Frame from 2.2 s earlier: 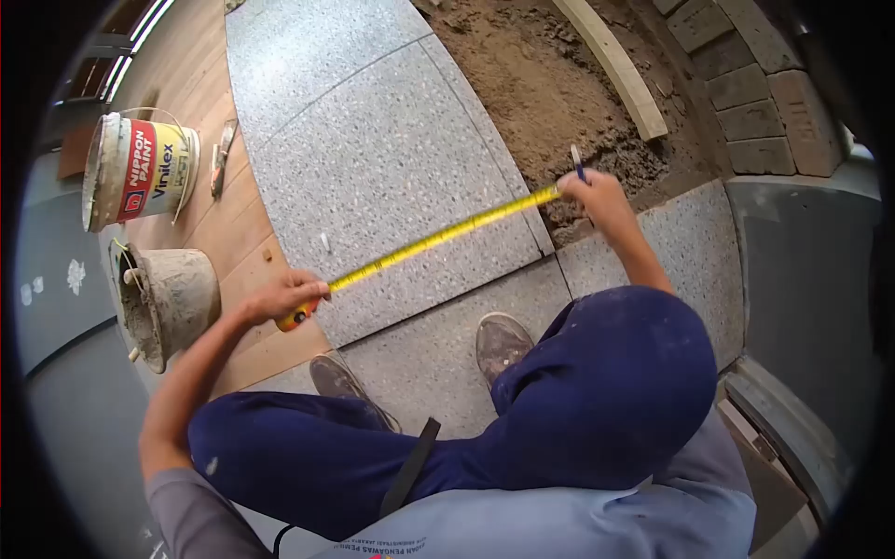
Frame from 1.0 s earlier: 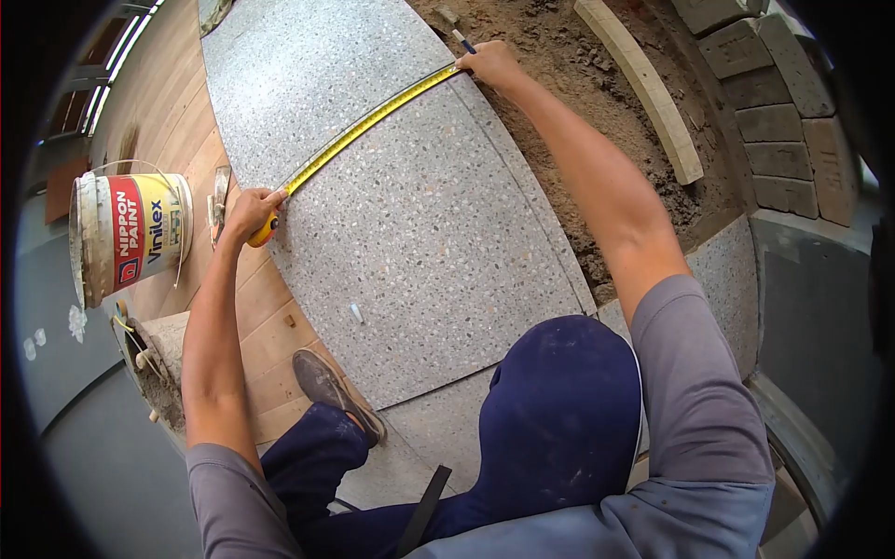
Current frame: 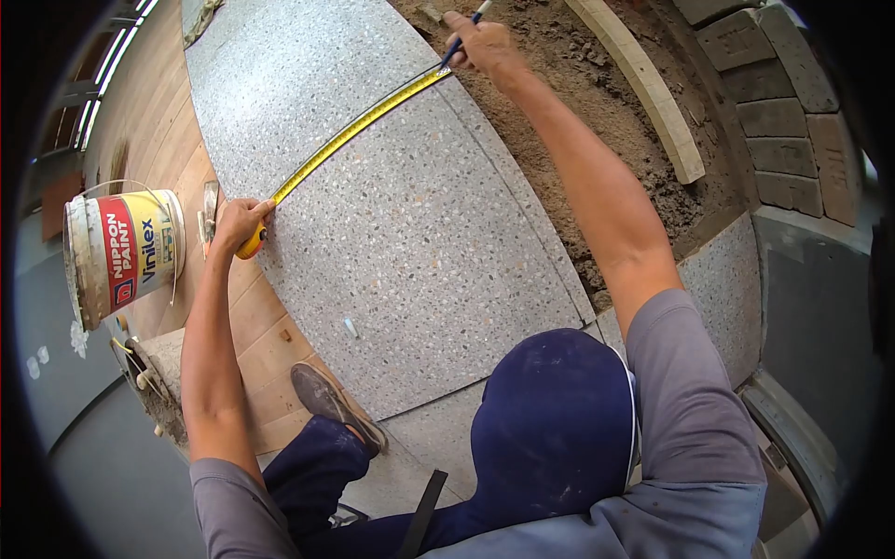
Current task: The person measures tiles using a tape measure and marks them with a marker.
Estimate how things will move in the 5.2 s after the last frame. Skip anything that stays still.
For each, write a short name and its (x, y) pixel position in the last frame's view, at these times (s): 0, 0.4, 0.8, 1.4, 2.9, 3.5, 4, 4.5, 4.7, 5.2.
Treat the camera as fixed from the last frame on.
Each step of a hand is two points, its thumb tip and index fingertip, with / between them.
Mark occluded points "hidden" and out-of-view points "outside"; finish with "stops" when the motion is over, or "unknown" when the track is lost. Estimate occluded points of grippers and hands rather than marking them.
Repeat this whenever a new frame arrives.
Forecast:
yellow tape measure: (250, 242) (251, 241) (251, 241) (252, 239) (333, 369) (363, 410) (348, 410) (346, 413) (300, 407) (284, 451)
blue marker pen with white end: (464, 35) (456, 35) (452, 35) (453, 37) (574, 86) (643, 131) (556, 229) (386, 367) (422, 319) (332, 249)
left hand: (272, 201)/(262, 223) (272, 202)/(263, 223) (272, 201)/(263, 223) (273, 201)/(262, 223) (364, 380)/(349, 341) (399, 437)/(386, 394) (375, 442)/(366, 387) (370, 443)/(354, 391) (319, 415)/(292, 396) (292, 447)/(273, 453)
right hand: (448, 26)/(451, 43) (432, 44)/(444, 57) (430, 45)/(443, 58) (432, 45)/(443, 57) (551, 74)/(549, 83) (627, 113)/(625, 119) (536, 236)/(538, 246) (385, 386)/(396, 382) (414, 338)/(427, 335) (338, 266)/(356, 262)

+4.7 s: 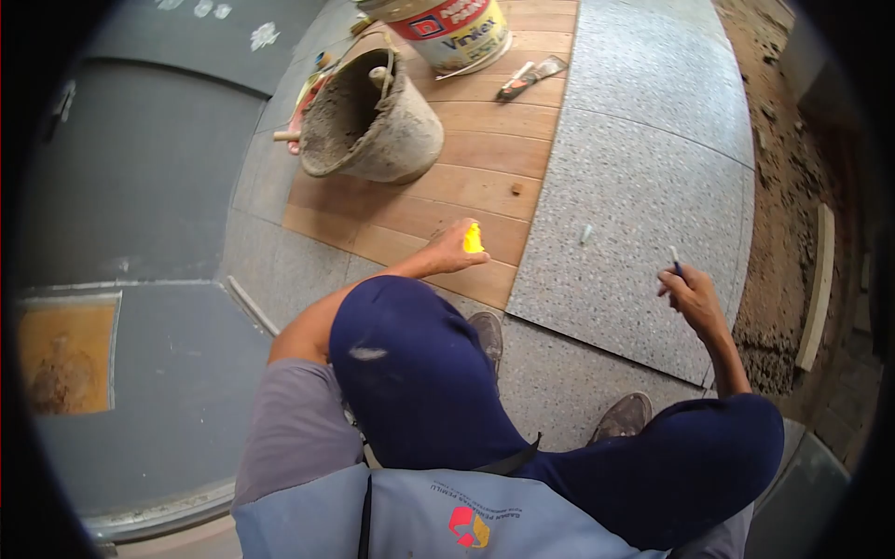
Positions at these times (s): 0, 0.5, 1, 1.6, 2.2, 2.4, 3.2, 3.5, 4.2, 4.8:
yellow tape measure: (473, 239) (374, 259) (351, 272) stops
blue marker pen with white end: (678, 268) (682, 182) (590, 184) (741, 198) (755, 257) (756, 256) (765, 260) (760, 262) (760, 257) (764, 273)
large gray speckled tile: (646, 235) (646, 235) (646, 235) (646, 235) (643, 238) (636, 235) (642, 225) (647, 206) (640, 211) (641, 216)
left hand: (486, 258)/(475, 226) (385, 264)/(360, 251) (360, 275)/(343, 269) (503, 179)/(501, 174) (559, 186)/(540, 184) (561, 185)/(549, 186) (556, 187)/(549, 191) (554, 182)/(546, 184) stops
right hand: (666, 273)/(663, 282) (675, 193)/(679, 203) (586, 193)/(600, 201) (738, 210)/(742, 219) (747, 262)/(749, 274) (748, 261)/(749, 273) (752, 260)/(751, 270) (748, 262)/(748, 271) (748, 259)/(747, 264) (755, 272)/(755, 281)

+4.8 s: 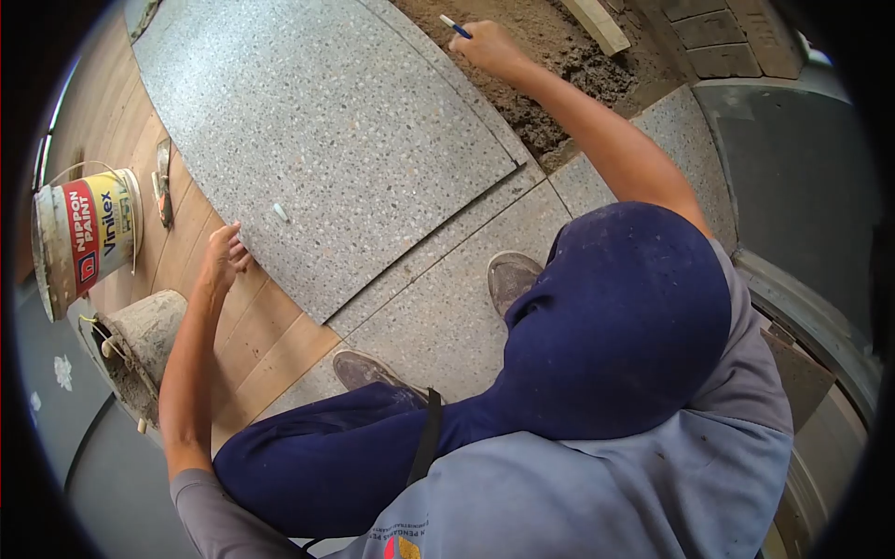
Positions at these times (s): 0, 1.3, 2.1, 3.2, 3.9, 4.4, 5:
blue marker pen with white end: (459, 29) (614, 131) hidden hidden hidden hidden hidden
large gray speckled tile: (333, 133) (298, 119) stops
left hand: (234, 222)/(237, 225) (189, 367)/(181, 350) unknown
right hand: (448, 41)/(462, 45) (628, 143)/(629, 151) unknown

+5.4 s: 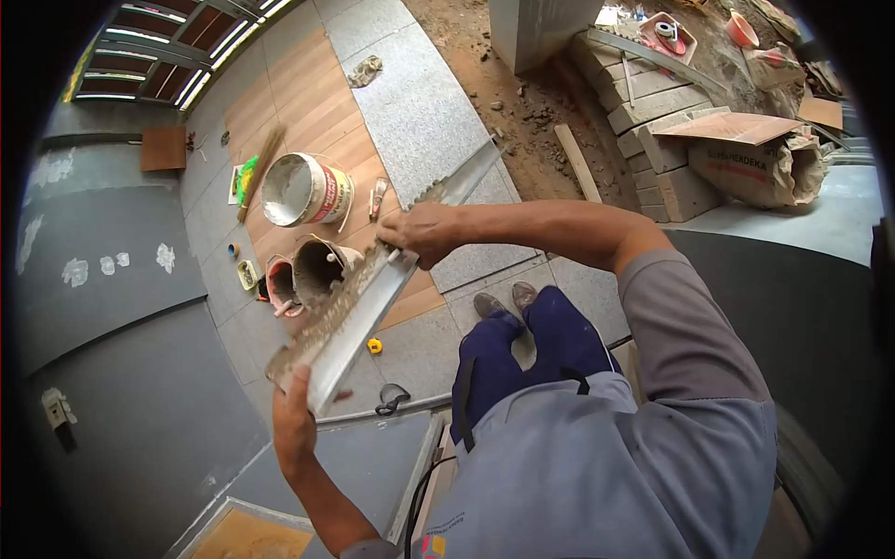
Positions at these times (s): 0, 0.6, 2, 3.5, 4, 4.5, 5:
blue marker pen with white end: hidden hidden (517, 233) (534, 269) stops
long metal straightedge: (392, 266) (457, 216) (486, 193) (487, 202) stops
left hand: (299, 367)/(313, 349) (456, 313)/(476, 315) (519, 261)/(528, 270) (518, 216)/(513, 218) stops
right hand: (425, 256)/(392, 239) (459, 229)/(442, 230) (513, 236)/(523, 232) (535, 266)/(539, 268) (536, 268)/(540, 267) (538, 268)/(541, 262) (536, 268)/(539, 260)

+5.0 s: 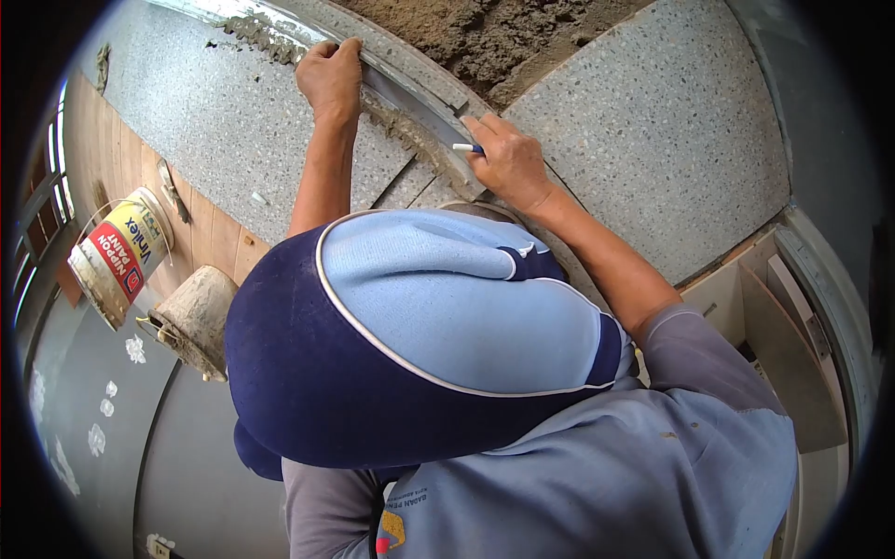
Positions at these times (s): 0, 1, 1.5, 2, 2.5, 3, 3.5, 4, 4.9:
long metal straightedge: (340, 59) (339, 56) (311, 43) (311, 42) (311, 42) (311, 42) (310, 47) (322, 57) (324, 54)
left hand: (355, 41)/(355, 54) (356, 39)/(354, 49) (337, 27)/(332, 43) (331, 31)/(327, 47) (330, 30)/(327, 45) (331, 31)/(327, 45) (331, 33)/(328, 46) (352, 63)/(314, 39) (389, 90)/(328, 36)

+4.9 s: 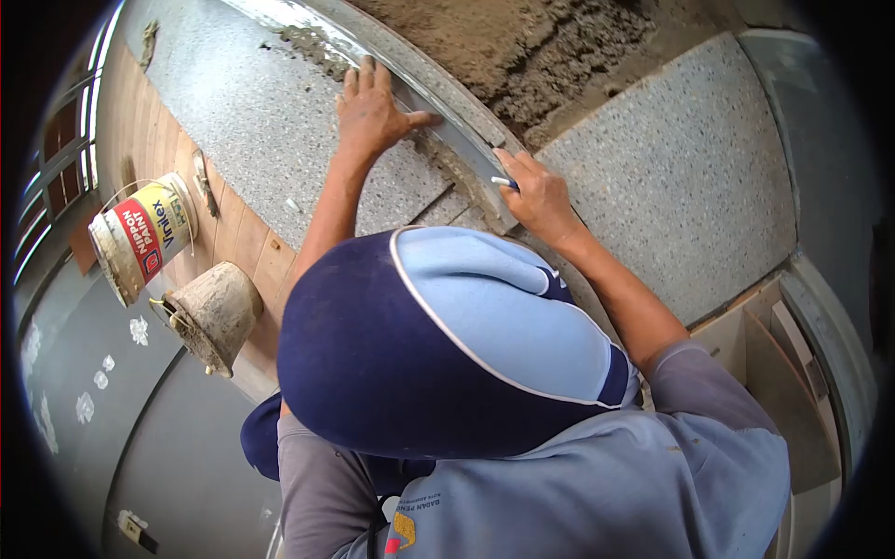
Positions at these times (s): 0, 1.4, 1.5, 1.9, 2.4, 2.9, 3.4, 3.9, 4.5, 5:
blue marker pen with white end: (509, 183) (429, 94) (346, 101) (292, 149) (262, 182) (239, 223) (242, 245) (273, 313) stops
long metal straightedge: (375, 77) (355, 52) (313, 39) stops
small clear pen cap: (294, 205) (294, 205) (293, 205) (293, 205) (292, 205) (276, 222) (275, 236) (296, 320) stops
white marker: hidden (200, 188) (200, 188) (200, 188) (200, 188) (200, 188) (200, 188) (200, 188) (196, 196) (214, 230)
left hand: (434, 121)/(382, 61) (370, 139)/(325, 89) (292, 175)/(269, 143) (209, 240)/(212, 240) (287, 224)/(283, 230) (265, 245)/(270, 244) (265, 257)/(273, 256) (286, 320)/(289, 321) stops
right hand: (505, 185)/(502, 152) (408, 100)/(411, 88) (337, 111)/(337, 102) (266, 263)/(272, 257) (247, 187)/(261, 176) (220, 221)/(231, 213) (225, 246)/(235, 241) (216, 262)/(221, 248) (207, 223)/(208, 215) (215, 241)/(218, 233)

